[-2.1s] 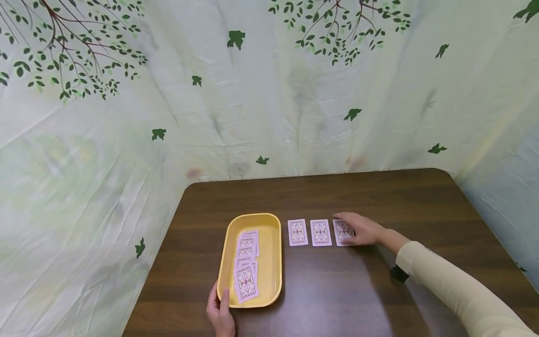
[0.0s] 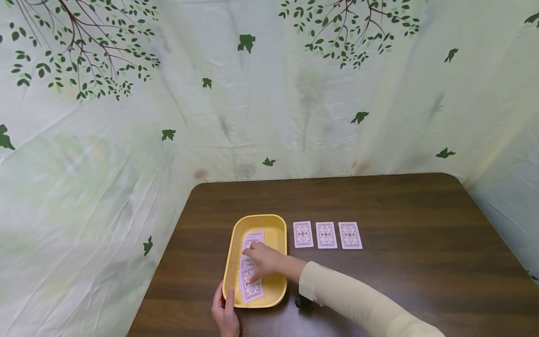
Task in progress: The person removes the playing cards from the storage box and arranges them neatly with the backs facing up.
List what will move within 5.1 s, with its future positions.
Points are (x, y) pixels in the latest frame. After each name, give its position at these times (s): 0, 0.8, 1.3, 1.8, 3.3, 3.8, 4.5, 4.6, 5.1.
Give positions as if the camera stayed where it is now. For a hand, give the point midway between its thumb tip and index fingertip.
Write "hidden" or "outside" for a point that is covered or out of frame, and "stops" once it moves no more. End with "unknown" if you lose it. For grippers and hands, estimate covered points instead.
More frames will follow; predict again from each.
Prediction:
pink-backed playing card: (252, 285) (251, 283) (250, 281) (251, 281) (250, 280) (249, 279) (250, 276) (250, 275) (256, 256)
right hand: (239, 269) (241, 279) (241, 277) (242, 276) (238, 278) (235, 281) (237, 276) (238, 276) (243, 257)

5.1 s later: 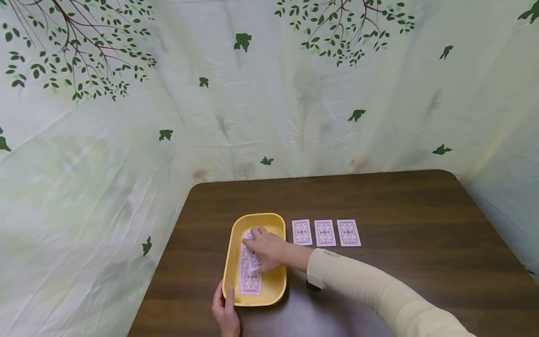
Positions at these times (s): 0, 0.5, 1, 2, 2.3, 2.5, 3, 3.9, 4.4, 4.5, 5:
pink-backed playing card: (255, 255) (283, 228) (326, 231) (374, 234) stops
right hand: (242, 256) (267, 229) (311, 229) (361, 235) (359, 236) (360, 237) (361, 237) (352, 219) (315, 210) (307, 212) (258, 234)

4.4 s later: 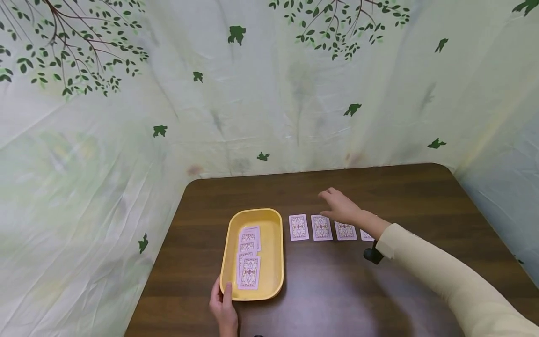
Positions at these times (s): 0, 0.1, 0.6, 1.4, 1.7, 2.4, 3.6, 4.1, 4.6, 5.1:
pink-backed playing card: (249, 272) (249, 272) (249, 272) (249, 272) (248, 273) (248, 273) (247, 273) (246, 272) (248, 265) (255, 238)
right hand: (311, 205) (303, 207) (254, 230) (239, 270) (239, 271) (238, 271) (233, 275) (234, 277) (234, 271) (241, 241)

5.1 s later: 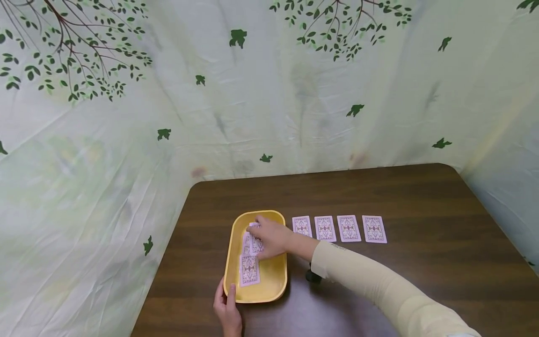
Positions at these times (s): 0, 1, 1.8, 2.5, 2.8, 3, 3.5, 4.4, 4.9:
pink-backed playing card: (258, 240) (299, 251) (304, 272) (306, 261) stops
right hand: (244, 243) (286, 253) (291, 275) (293, 264) (293, 263) (293, 262) (293, 261) (289, 246) (265, 229)

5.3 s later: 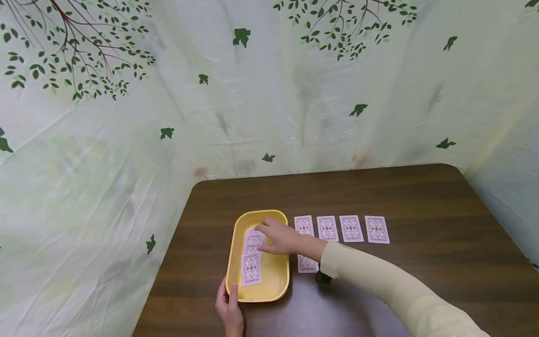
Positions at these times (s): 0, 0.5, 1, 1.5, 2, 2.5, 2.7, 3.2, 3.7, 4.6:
right hand: (249, 239) (238, 260) (242, 270) (241, 270) stops

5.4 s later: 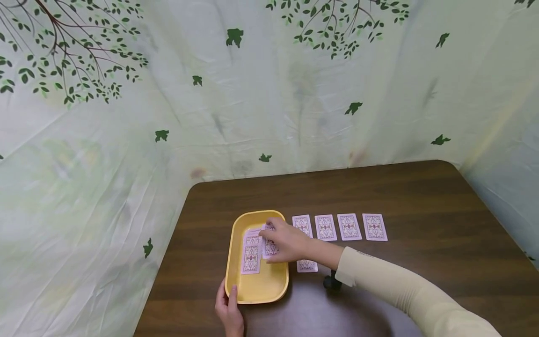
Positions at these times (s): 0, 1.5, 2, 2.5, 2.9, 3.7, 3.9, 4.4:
pink-backed playing card: (270, 242) (333, 263) (331, 263) (329, 260) stops
right hand: (256, 248) (318, 268) (316, 268) unknown

